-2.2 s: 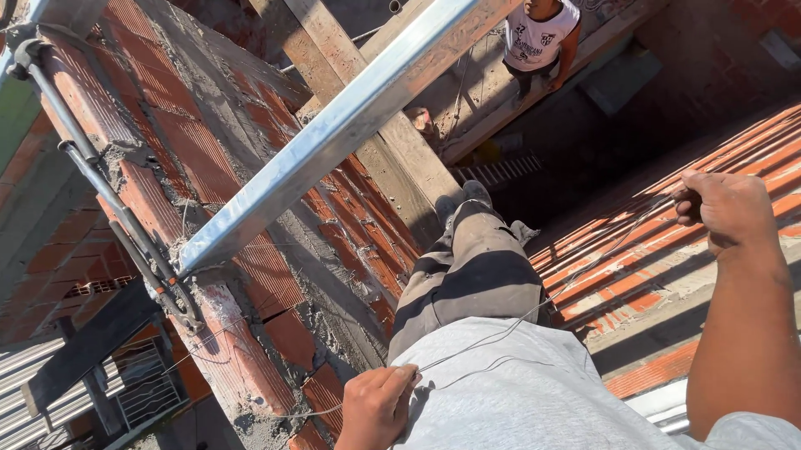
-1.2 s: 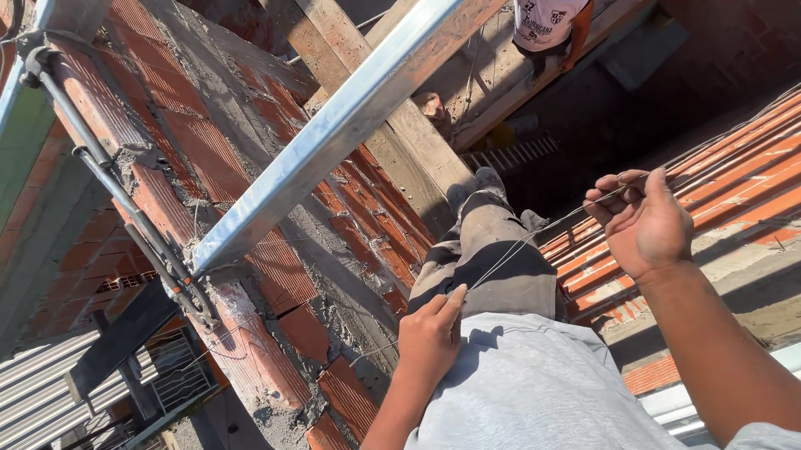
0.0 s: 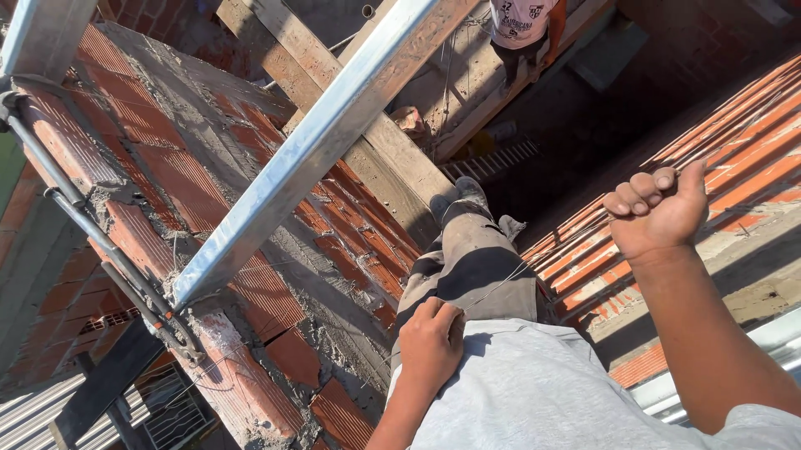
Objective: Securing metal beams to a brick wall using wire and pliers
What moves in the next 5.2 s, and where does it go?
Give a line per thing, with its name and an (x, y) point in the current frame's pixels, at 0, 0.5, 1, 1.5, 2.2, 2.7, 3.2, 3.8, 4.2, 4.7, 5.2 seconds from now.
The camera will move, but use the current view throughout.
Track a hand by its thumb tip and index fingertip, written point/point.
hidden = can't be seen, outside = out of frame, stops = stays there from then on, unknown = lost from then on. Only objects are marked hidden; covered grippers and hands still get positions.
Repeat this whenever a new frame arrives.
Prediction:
thin doubled tie wire: (588, 225) (610, 220) (611, 219) (558, 214) (536, 228) (536, 260) (548, 281) (534, 254) (569, 228) (564, 222) (497, 262)
left hand: (459, 314)/(457, 318) (473, 335)/(472, 330) (467, 335)/(465, 337) (412, 329)/(416, 326) (394, 350)/(398, 347) (404, 360)/(406, 360) (400, 379)/(390, 390) (384, 386)/(395, 396) (447, 331)/(457, 317) (453, 325)/(460, 309) (359, 335)/(365, 329)
right hand: (706, 159)/(663, 186) (790, 150)/(728, 187) (777, 127)/(723, 169) (691, 133)/(679, 155) (671, 156)/(691, 152) (712, 135)/(708, 150) (678, 148)/(679, 156) (672, 160)/(663, 170) (650, 166)/(612, 177) (576, 210)/(556, 244) (507, 255)/(532, 291)

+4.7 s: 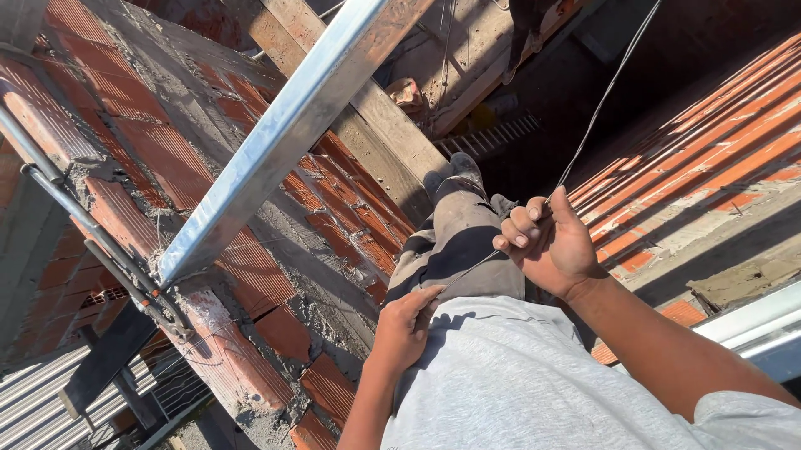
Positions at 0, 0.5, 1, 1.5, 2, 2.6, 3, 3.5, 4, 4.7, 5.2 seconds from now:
thin doubled tie wire: (548, 200) (480, 241) (510, 219) (485, 261) (473, 275) (448, 336) (382, 300) (392, 290) (438, 284) (422, 288) (422, 279)
left hand: (435, 303)/(443, 288) (343, 314)/(348, 308) (299, 307)/(321, 299) (252, 279)/(294, 287) (226, 257)/(253, 257) (192, 261)/(208, 264) (190, 247)/(201, 245) (219, 229)/(213, 213) (409, 302)/(411, 291) (368, 317)/(373, 313) (358, 322)/(367, 308)
right hand: (559, 187)/(538, 223) (489, 234)/(513, 270) (526, 215)/(517, 259) (486, 262)/(499, 305) (475, 275)/(476, 304) (486, 286)/(500, 319) (475, 297)/(498, 323) (478, 270)/(503, 303) (475, 257)/(520, 269) (460, 259)/(500, 270) (464, 249)/(502, 257)

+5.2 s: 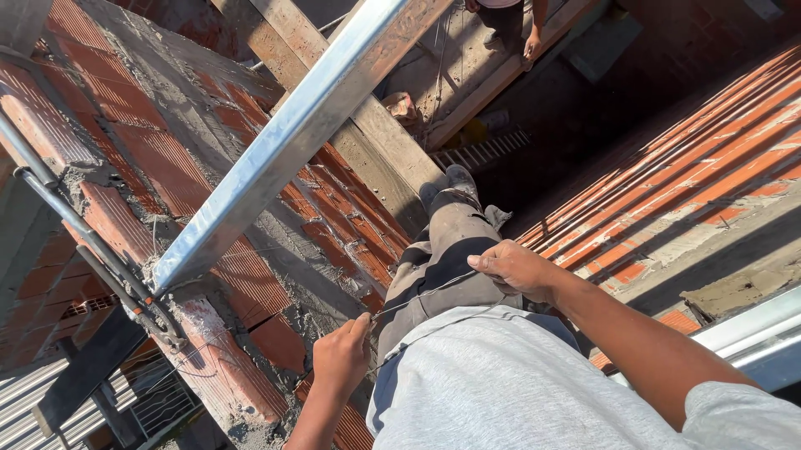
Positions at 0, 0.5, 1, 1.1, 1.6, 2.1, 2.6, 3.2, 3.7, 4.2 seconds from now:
thin doubled tie wire: (425, 290) (465, 265) (472, 297) (481, 301) (475, 274) (467, 292) (477, 295) (395, 305) (289, 300) hidden
left hand: (359, 333)/(369, 318) (421, 286)/(422, 273) (466, 299)/(460, 313) (479, 303)/(469, 314) (481, 285)/(466, 305) (472, 303)/(451, 314) (489, 310)/(460, 327) (323, 293)/(323, 335) (103, 338)/(142, 341) (112, 252)/(130, 255)
right hand: (468, 260)/(506, 268) (509, 233)/(531, 264) (496, 283)/(494, 309) (488, 295)/(491, 314) (471, 295)/(469, 290) (462, 306)/(473, 309) (483, 320)/(497, 317) (463, 296)/(494, 305) (487, 260)/(485, 257) (491, 263)/(492, 262)

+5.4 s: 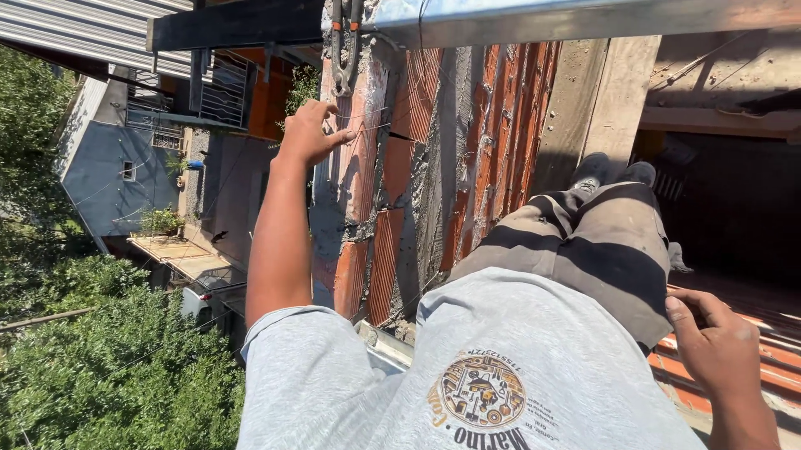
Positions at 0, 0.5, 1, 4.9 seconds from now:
thin doubled tie wire: (357, 130) (340, 164) hidden hidden
long pincer pliers with orange bands: (345, 35) (345, 35) (345, 35) outside
left hand: (354, 137)/(337, 115) (267, 155)/(272, 157) unknown
right hand: (675, 305)/(670, 298) (661, 308)/(657, 305) (628, 309)/(634, 286) outside

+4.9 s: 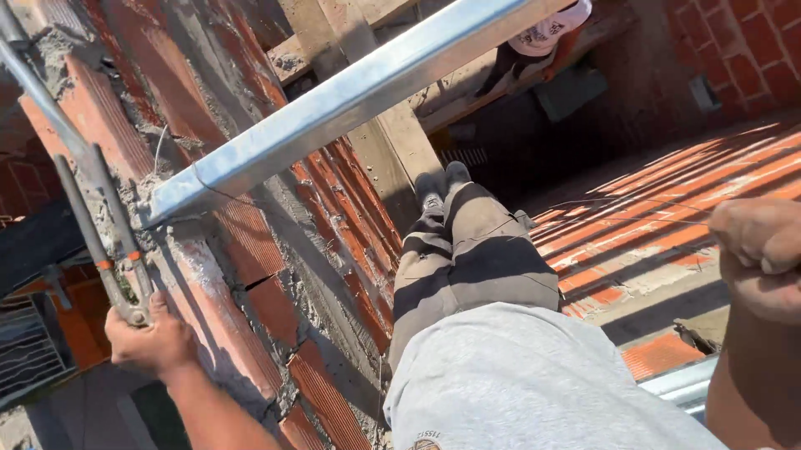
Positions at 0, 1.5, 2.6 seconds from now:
thin doubled tie wire: hidden (486, 312) (482, 249)
long pincer pliers with orange bands: (110, 244) (594, 261) (521, 255)
left hand: (157, 292)/(116, 307) (458, 309)/(450, 288) (481, 261)/(492, 259)
right hand: outside/(762, 274) (580, 270)/(567, 250) (555, 291)/(518, 218)

